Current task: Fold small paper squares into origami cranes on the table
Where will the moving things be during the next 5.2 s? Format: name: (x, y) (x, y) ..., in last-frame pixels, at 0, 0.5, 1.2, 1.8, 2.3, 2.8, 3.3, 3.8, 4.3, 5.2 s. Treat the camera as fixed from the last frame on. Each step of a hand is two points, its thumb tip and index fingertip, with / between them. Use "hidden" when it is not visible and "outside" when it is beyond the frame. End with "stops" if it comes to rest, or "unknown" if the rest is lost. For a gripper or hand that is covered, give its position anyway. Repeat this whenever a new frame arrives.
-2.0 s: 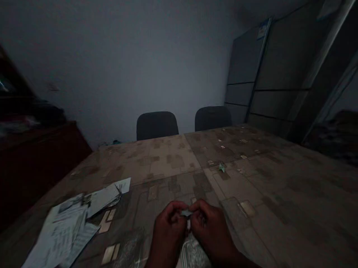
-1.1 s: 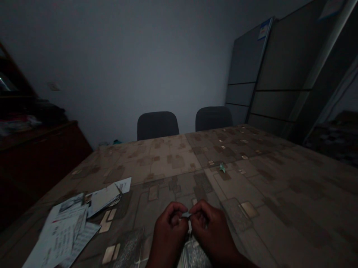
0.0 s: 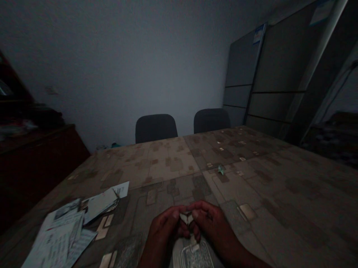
left hand: (180, 210)/(187, 210) (183, 211)/(188, 211) (190, 230)/(188, 208) (186, 221)/(185, 217) (181, 226)/(186, 223) (182, 223)/(187, 220) (183, 224)/(187, 219) (186, 221)/(188, 221) stops
right hand: (191, 210)/(187, 213) (193, 215)/(188, 215) (196, 226)/(189, 216) (194, 224)/(189, 219) (196, 226)/(193, 220) (195, 224)/(191, 221) (197, 224)/(191, 220) (194, 221)/(190, 220) (195, 222)/(191, 223) (194, 221)/(195, 217)

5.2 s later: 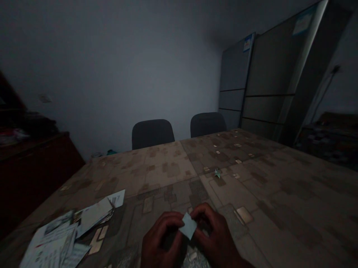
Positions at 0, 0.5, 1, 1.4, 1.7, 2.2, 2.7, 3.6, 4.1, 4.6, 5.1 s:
small folded pale blue paper: (188, 226) (188, 224) (186, 227) (187, 229) (185, 227) (187, 228) (185, 230) (187, 225) (188, 224) (186, 219) (184, 219)
left hand: (182, 229)/(184, 230) (182, 226)/(186, 220) (189, 223)/(185, 229) (189, 224)/(185, 235) (187, 220)/(188, 231) (187, 225)/(182, 223) (186, 222)/(179, 223) (183, 221)/(179, 221) (186, 222)/(178, 223) (184, 221)/(176, 220) (183, 222)/(179, 215)
right hand: (191, 228)/(192, 224) (194, 223)/(191, 219) (192, 227)/(192, 226) (193, 229)/(191, 227) (191, 223)/(184, 218) (191, 220)/(189, 226) (192, 228)/(188, 237) (191, 218)/(189, 219) (193, 217)/(191, 216) (191, 231)/(187, 218) (191, 225)/(188, 214)

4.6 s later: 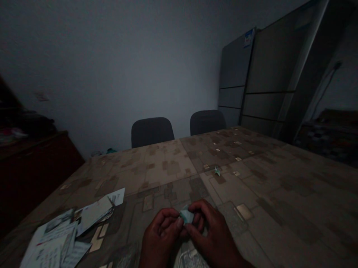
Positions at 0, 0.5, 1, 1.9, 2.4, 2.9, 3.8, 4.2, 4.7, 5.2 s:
left hand: (184, 218)/(177, 217) (184, 220)/(180, 212) (181, 222)/(179, 218) (180, 223)/(185, 221) (179, 224)/(184, 220) (180, 222)/(184, 220) (183, 220)/(178, 216) (184, 220)/(180, 216) (182, 222)/(181, 217) (186, 222)/(185, 217)
right hand: (192, 228)/(188, 215) (191, 222)/(188, 211) (189, 226)/(187, 214) (190, 227)/(186, 213) (190, 227)/(186, 213) (190, 226)/(186, 214) (187, 218)/(188, 213) (190, 220)/(187, 219) stops

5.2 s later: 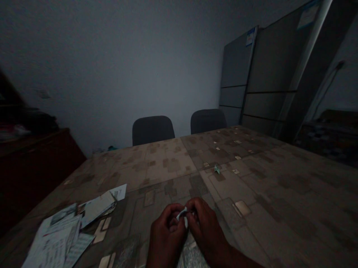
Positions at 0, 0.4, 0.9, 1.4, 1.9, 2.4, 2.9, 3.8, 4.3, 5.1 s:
small folded pale blue paper: (183, 216) (183, 217) (184, 220) (184, 221) (181, 218) (184, 222) (183, 220) (184, 225) (185, 226) (184, 229)
left hand: (186, 217)/(185, 212) (187, 217)/(185, 213) (186, 217)/(185, 213) (184, 212)/(183, 217) (183, 213)/(182, 217) (183, 211)/(182, 217) (184, 210)/(182, 220) (186, 212)/(187, 222) (185, 212)/(185, 224) (187, 215)/(185, 226)
right hand: (191, 215)/(187, 215) (190, 215)/(187, 216) (188, 211)/(186, 215) (190, 209)/(184, 216) (188, 210)/(184, 215) (186, 214)/(188, 215) (186, 221)/(188, 216) (186, 217)/(187, 221) (186, 216)/(187, 220) (188, 223)/(189, 223)

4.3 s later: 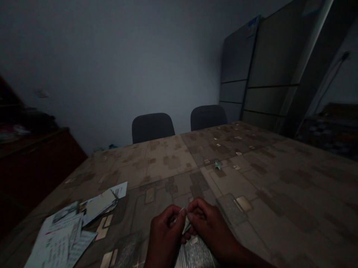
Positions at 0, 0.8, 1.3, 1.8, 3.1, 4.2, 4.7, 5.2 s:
small folded pale blue paper: (186, 222) (185, 226) (187, 223) (189, 225) (190, 228) (190, 229) (190, 231) (191, 232)
left hand: (186, 208)/(186, 221) (188, 211)/(186, 222) (184, 209)/(189, 218) (191, 214)/(190, 221) (195, 227)/(192, 224) (189, 213)/(197, 224) (192, 217)/(198, 230) (196, 218)/(195, 233)
right hand: (188, 212)/(188, 216) (189, 219)/(191, 219) (189, 215)/(192, 215) (189, 213)/(195, 213) (192, 215)/(192, 216) (192, 216)/(193, 217) (193, 221)/(193, 220) (193, 221)/(193, 221)

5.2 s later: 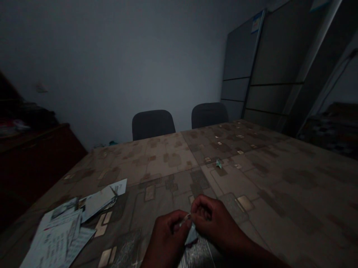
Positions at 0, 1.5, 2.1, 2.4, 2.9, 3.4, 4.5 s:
left hand: (197, 217)/(195, 232) (191, 215)/(197, 220) (193, 219)/(198, 223) (193, 219)/(198, 222) (192, 218)/(195, 221) (191, 215)/(196, 221) (192, 218)/(194, 224)

